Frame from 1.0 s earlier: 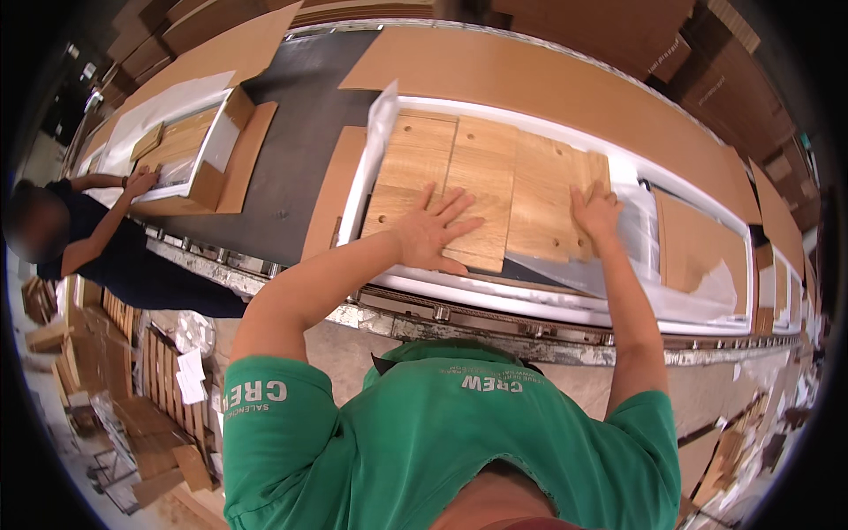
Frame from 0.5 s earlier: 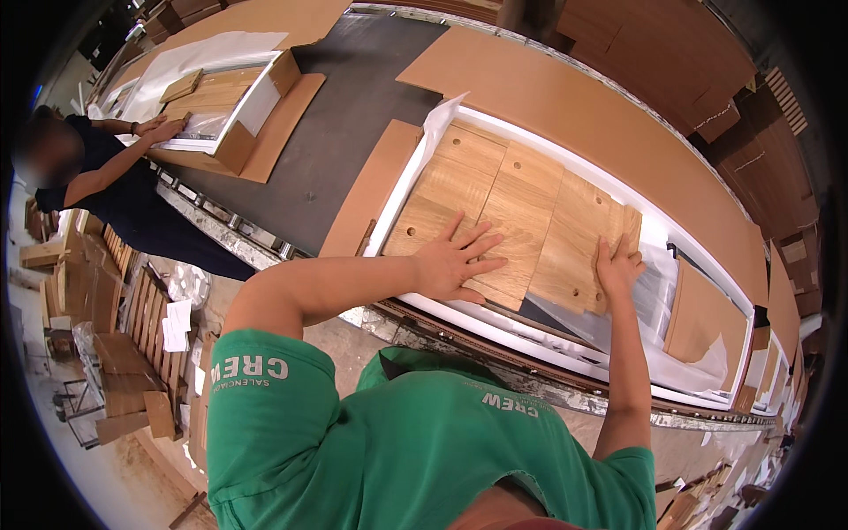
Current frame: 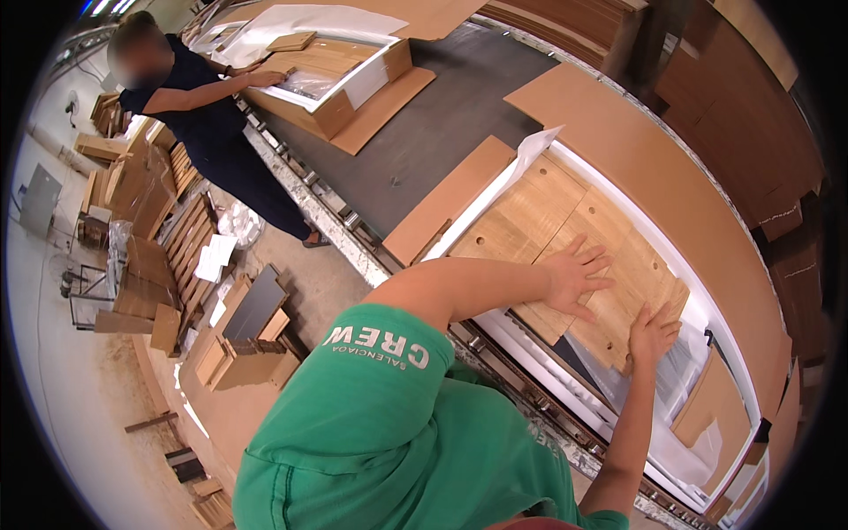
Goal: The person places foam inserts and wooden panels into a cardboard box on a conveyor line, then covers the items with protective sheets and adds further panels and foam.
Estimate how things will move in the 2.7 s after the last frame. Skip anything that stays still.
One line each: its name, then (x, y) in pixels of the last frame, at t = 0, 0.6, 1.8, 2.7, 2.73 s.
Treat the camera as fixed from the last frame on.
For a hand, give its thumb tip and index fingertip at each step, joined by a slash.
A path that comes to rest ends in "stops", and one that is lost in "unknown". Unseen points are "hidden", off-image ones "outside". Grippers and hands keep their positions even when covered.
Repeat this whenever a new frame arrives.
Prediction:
right hand: (646, 307)/(670, 305) (644, 312)/(662, 297) (658, 306)/(674, 303) (667, 284)/(681, 275) (667, 284)/(681, 275)

